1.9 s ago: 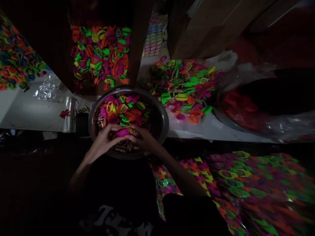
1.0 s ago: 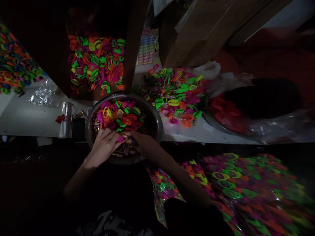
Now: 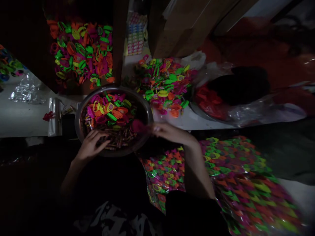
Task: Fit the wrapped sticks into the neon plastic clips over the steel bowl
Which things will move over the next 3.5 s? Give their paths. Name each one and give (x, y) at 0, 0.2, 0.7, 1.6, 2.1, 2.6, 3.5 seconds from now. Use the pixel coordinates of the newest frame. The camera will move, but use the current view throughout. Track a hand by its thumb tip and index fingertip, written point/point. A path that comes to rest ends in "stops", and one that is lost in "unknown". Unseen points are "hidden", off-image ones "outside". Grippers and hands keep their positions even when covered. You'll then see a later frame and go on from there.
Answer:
left hand: (108, 142)/(109, 137) (103, 140)/(104, 138) (106, 144)/(106, 142) (102, 139)/(101, 138) (102, 138)/(102, 137) (92, 134)/(96, 135) (93, 134)/(96, 136)
right hand: (147, 131)/(142, 131) (154, 115)/(152, 112) (128, 134)/(127, 136) (119, 144)/(117, 145) (114, 146)/(110, 145) (112, 147)/(108, 146) (108, 145)/(105, 147)

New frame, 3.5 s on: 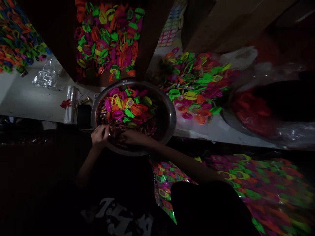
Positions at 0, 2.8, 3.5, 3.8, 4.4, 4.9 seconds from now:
left hand: (108, 126)/(110, 129) (100, 123)/(101, 119) (105, 125)/(107, 123) (102, 124)/(106, 123) (98, 125)/(101, 120) (98, 124)/(103, 122)
right hand: (120, 140)/(117, 142) (117, 132)/(113, 131) (114, 133)/(112, 134) (112, 128)/(111, 126) (106, 131)/(105, 128) (109, 136)/(106, 135)

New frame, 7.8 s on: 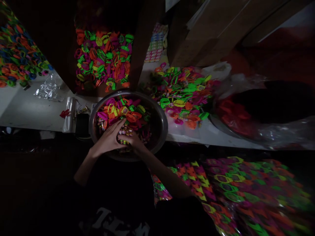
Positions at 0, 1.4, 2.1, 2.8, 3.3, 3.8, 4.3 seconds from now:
bunch of wrapped sticks: (125, 134) (129, 137) (131, 132) (139, 128) (139, 131) (137, 133) (133, 138)
yellow plastic clip: hidden hidden hidden (123, 126) (124, 127) (125, 129) (125, 135)
left hand: (127, 145)/(126, 120) (126, 140)/(137, 130) (111, 108)/(108, 104) (125, 128)/(124, 124) (130, 131)/(125, 127) (128, 130)/(128, 126) (128, 137)/(126, 136)

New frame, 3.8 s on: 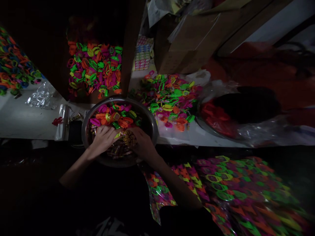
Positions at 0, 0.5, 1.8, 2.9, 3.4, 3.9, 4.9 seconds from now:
bunch of wrapped sticks: (128, 138) (125, 144) (125, 138) (123, 146) (124, 144) (124, 146) (128, 138)
orange plastic clip: hidden hidden (103, 130) (108, 141) (109, 142) (113, 153) hidden
left hand: (119, 137)/(120, 132) (120, 143)/(119, 142) (103, 137)/(104, 133) (113, 145)/(111, 139) (114, 146)/(113, 141) (110, 146)/(109, 140) (116, 143)/(112, 140)
right hand: (130, 142)/(124, 131) (129, 148)/(121, 142) (124, 143)/(123, 135) (122, 147)/(117, 140) (127, 147)/(119, 140) (128, 147)/(122, 145) (126, 144)/(124, 134)

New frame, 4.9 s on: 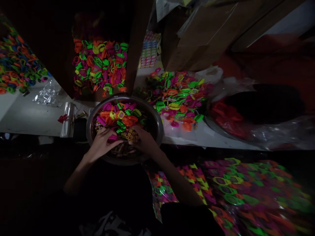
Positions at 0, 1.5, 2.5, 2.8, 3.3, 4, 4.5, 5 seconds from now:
bunch of wrapped sticks: (132, 136) (129, 147) (130, 146) (129, 148) (130, 151) (186, 119) (142, 135) (132, 142)
pink plastic clip: (113, 138) (119, 143) (116, 143) (116, 144) (121, 147) (178, 99) hidden hidden
pink plastic clip: hidden hidden hidden hidden hidden hidden (112, 130) (118, 137)
left hand: (120, 141)/(116, 137) (118, 147)/(118, 145) (121, 145)/(119, 141) (122, 146)/(123, 140) (122, 148)/(119, 147) (110, 132)/(115, 130) (115, 134)/(114, 130) (122, 143)/(119, 136)
right hand: (130, 142)/(128, 132) (132, 150)/(125, 142) (137, 148)/(127, 141) (136, 148)/(126, 145) (134, 151)/(127, 150) (173, 117)/(178, 121) (135, 139)/(135, 132) (134, 147)/(126, 139)

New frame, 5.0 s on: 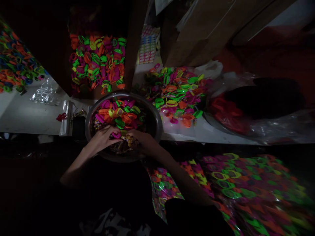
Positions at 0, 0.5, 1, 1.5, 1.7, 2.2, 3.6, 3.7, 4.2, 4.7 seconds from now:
bunch of wrapped sticks: (130, 140) (128, 143) (130, 144) (132, 149) (167, 122) (141, 131) (128, 144) (127, 146) (129, 149) (185, 122)
pink plastic clip: (116, 135) (117, 138) (119, 144) (119, 146) (144, 114) hidden hidden hidden hidden hidden
pink plastic clip: hidden hidden hidden hidden hidden (103, 123) (118, 140) (120, 140) (144, 128) (167, 116)
left hand: (120, 141)/(118, 133) (123, 142)/(120, 137) (123, 143)/(120, 143) (120, 149)/(120, 140) (102, 124)/(101, 119) (103, 126)/(102, 122) (119, 140)/(121, 137) (118, 141)/(120, 139) (121, 148)/(123, 143) (117, 129)/(115, 125)
right hand: (132, 144)/(125, 137) (131, 146)/(123, 141) (133, 147)/(126, 143) (134, 152)/(129, 151) (155, 126)/(156, 127) (136, 134)/(139, 130) (131, 147)/(122, 138) (130, 147)/(121, 140) (130, 154)/(127, 150) (172, 121)/(173, 122)

